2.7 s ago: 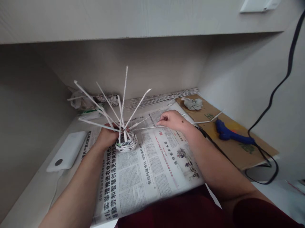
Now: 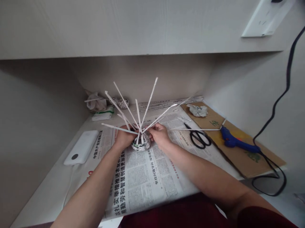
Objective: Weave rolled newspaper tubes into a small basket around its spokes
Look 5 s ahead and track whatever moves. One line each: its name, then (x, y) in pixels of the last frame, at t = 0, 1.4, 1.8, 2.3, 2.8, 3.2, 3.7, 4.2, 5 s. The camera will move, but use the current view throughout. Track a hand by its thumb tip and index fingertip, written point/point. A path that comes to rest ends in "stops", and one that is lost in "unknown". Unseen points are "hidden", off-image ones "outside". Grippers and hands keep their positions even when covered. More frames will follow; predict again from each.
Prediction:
right hand: (145, 126)/(148, 129) (143, 132)/(144, 131) (145, 134)/(144, 130) (144, 143)/(144, 132) (146, 129)/(147, 130) (148, 129)/(150, 131) (149, 129)/(153, 127) (146, 130)/(148, 127) (174, 106)/(172, 109)

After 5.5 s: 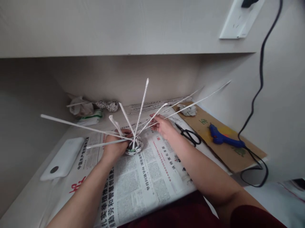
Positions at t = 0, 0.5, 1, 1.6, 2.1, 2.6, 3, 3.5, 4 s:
right hand: (153, 115)/(151, 117) (138, 134)/(143, 137) (139, 133)/(136, 131) (140, 133)/(137, 133) (139, 134)/(137, 136) (136, 138)/(137, 137) (139, 138)/(137, 138) (139, 141)/(136, 141) (140, 130)/(142, 127)

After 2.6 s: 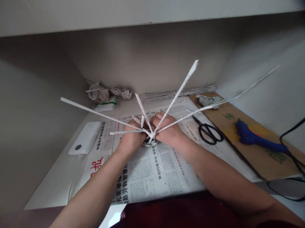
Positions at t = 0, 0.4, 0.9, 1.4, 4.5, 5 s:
left hand: (146, 129)/(148, 128) (146, 127)/(147, 127) (146, 129)/(148, 128) (145, 126)/(147, 124) (145, 126)/(145, 124) (145, 121)/(143, 125)
right hand: (150, 128)/(151, 127) (153, 128)/(151, 128) (153, 131)/(150, 131) (154, 120)/(157, 117) (149, 125)/(150, 122) unknown

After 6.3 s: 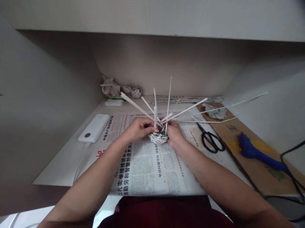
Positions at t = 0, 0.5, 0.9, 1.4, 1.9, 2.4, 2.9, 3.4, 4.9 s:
left hand: (159, 131)/(159, 131) (159, 129)/(159, 130) (161, 137)/(156, 139) (161, 135)/(160, 136) (153, 130)/(152, 128) (150, 129)/(150, 130) (152, 125)/(151, 126) (153, 126)/(153, 125) (155, 127)/(157, 127)

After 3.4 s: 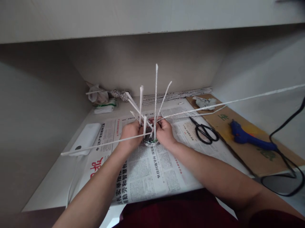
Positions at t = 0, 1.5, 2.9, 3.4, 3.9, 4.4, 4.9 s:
right hand: (153, 121)/(151, 120) (152, 127)/(151, 125) (150, 125)/(149, 124) (148, 126)/(148, 124) (149, 126)/(150, 126) (157, 117)/(159, 117) (151, 134)/(151, 131)

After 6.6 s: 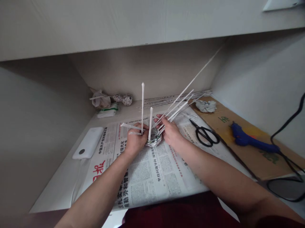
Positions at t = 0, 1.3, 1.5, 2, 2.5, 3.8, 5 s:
left hand: (147, 130)/(150, 131) (148, 131)/(151, 131) (149, 134)/(152, 131) (148, 135)/(151, 132) (149, 137)/(147, 135) (151, 132)/(151, 131) (150, 133)/(151, 131)
right hand: (160, 115)/(158, 117) (155, 129)/(156, 128) (155, 131)/(156, 129) (154, 131)/(155, 129) (153, 132)/(152, 130) (154, 130)/(156, 128) (155, 124)/(155, 123)

